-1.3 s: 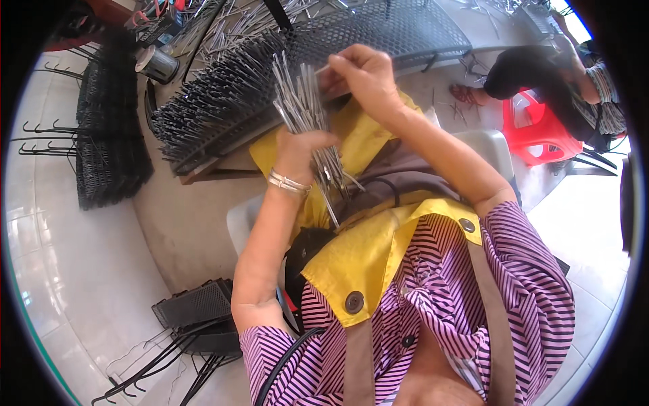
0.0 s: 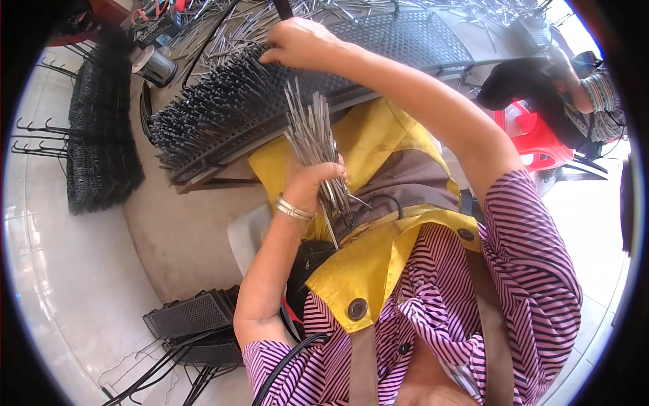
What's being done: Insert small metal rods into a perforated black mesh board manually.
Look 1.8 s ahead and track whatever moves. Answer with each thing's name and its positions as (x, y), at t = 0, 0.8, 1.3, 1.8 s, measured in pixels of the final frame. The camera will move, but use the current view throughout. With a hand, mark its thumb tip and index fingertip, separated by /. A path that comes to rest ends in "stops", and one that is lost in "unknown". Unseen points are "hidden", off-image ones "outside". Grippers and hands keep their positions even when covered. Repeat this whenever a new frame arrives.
single thin metal rod: hidden (293, 35) (281, 47) (270, 58)
left hand: (341, 167)/(337, 152) (340, 170)/(332, 137) stops
right hand: (265, 56)/(280, 45) (302, 11)/(305, 19) (270, 34)/(267, 31) (259, 49)/(273, 38)

